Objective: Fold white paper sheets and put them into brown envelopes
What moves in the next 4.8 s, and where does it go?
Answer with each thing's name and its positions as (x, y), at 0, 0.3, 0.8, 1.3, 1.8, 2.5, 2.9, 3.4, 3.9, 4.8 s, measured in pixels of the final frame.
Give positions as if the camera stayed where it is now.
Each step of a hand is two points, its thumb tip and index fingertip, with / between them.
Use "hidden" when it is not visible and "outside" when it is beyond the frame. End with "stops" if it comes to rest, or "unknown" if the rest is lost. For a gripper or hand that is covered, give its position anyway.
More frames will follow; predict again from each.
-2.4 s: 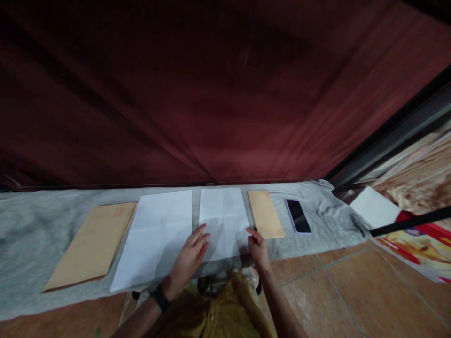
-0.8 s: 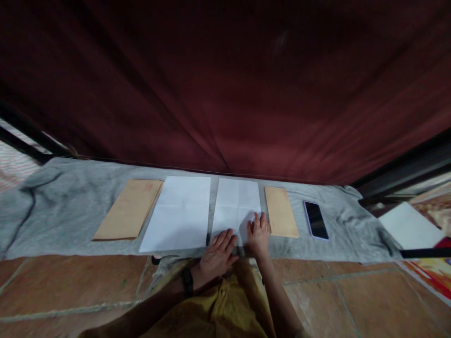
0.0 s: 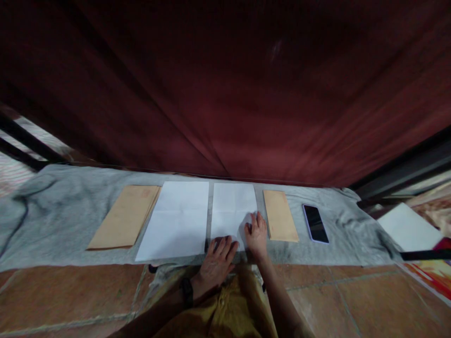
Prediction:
left hand: (235, 265)/(237, 245) (235, 261)/(237, 244) (234, 262)/(240, 244) (234, 258)/(236, 241) (231, 220)/(226, 205) (235, 247)/(238, 231) (236, 253)/(238, 236) (237, 265)/(239, 241) (219, 252)/(221, 234) (230, 257)/(234, 245)
right hand: (248, 224)/(251, 214) (244, 232)/(244, 219) (239, 219)/(240, 208) (241, 219)/(244, 208) (241, 219)/(244, 208) unknown

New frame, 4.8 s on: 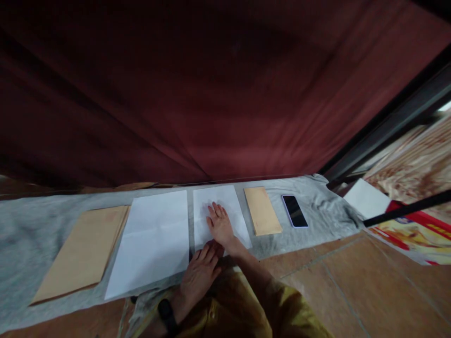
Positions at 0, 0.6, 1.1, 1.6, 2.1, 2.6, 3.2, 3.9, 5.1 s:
smaller white paper sheet: (219, 219) (218, 219) (218, 221) (217, 219) (218, 220) (218, 219) (219, 219) (216, 224) (218, 230)
left hand: (218, 266)/(221, 252) (216, 264)/(224, 248) (217, 264)/(224, 249) (217, 235)/(219, 221) (214, 226)/(210, 213) (217, 264)/(221, 247) (209, 263)/(219, 248) (211, 265)/(225, 254) (198, 254)/(202, 254)
right hand: (209, 218)/(209, 208) (221, 196)/(222, 189) (223, 197)/(228, 188) (223, 234)/(223, 219) (222, 234)/(223, 218) (231, 241)/(229, 227) (243, 255)/(241, 239) (239, 261)/(228, 248) (243, 250)/(240, 243)

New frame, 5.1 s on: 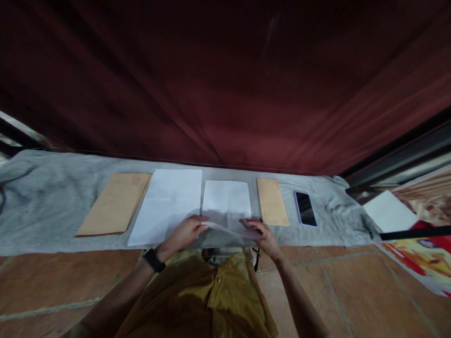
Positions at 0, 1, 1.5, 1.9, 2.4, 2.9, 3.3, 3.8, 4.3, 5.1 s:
left hand: (207, 227)/(210, 228) (209, 226)/(214, 226) (207, 214)/(206, 222) (208, 214)/(210, 216) (211, 232)/(217, 228) (211, 210)/(210, 212) (211, 207)/(206, 204) (208, 205)/(204, 198) (209, 205)/(209, 200) (209, 205)/(210, 201)
right hand: (249, 233)/(246, 226) (248, 227)/(246, 225) (248, 217)/(246, 216) (248, 213)/(247, 217) (242, 234)/(238, 228) unknown

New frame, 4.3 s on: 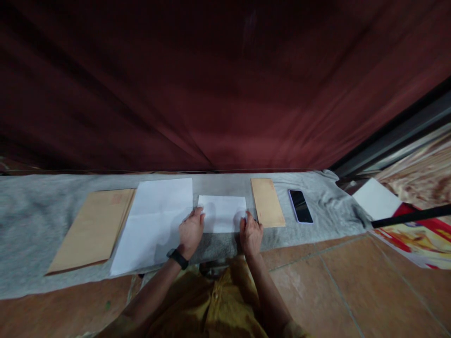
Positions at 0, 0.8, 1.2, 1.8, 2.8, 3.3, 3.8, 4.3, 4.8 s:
left hand: (202, 216)/(201, 211) (202, 216)/(203, 211) (200, 219)/(204, 211) (198, 220)/(204, 211) (233, 248)/(229, 227) (226, 247)/(227, 228) (225, 247)/(224, 228) (226, 243)/(224, 225) (230, 215)/(226, 200)
right hand: (244, 220)/(246, 214) (244, 221)/(245, 215) (243, 221)/(245, 215) (243, 221)/(245, 216) (243, 221)/(245, 215) (229, 229)/(231, 217) (221, 229)/(224, 215) (233, 228)/(238, 213) (232, 229)/(237, 214)

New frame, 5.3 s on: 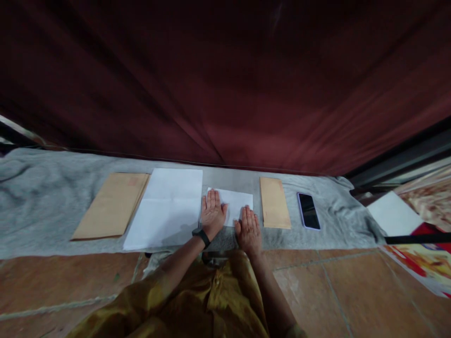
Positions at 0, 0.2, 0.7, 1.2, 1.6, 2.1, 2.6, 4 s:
left hand: (224, 206)/(216, 192) (224, 207)/(216, 192) (222, 207)/(216, 194) (223, 206)/(215, 193) (232, 219)/(233, 204) (229, 223)/(225, 208) (227, 228)/(222, 211) (229, 212)/(230, 199)
right hand: (237, 223)/(244, 209) (238, 219)/(243, 207) (227, 206)/(230, 195) (236, 208)/(243, 197) (237, 208)/(243, 197) (238, 207)/(245, 196) (232, 210)/(235, 198) (232, 215)/(233, 202)

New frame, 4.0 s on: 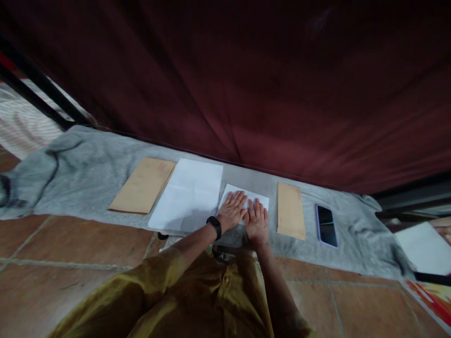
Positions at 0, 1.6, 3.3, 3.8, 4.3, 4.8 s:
right hand: (247, 214)/(250, 201) (263, 217)/(269, 209) (260, 232)/(258, 230) (262, 232)/(263, 227) (259, 232)/(260, 228) (259, 231)/(259, 229)

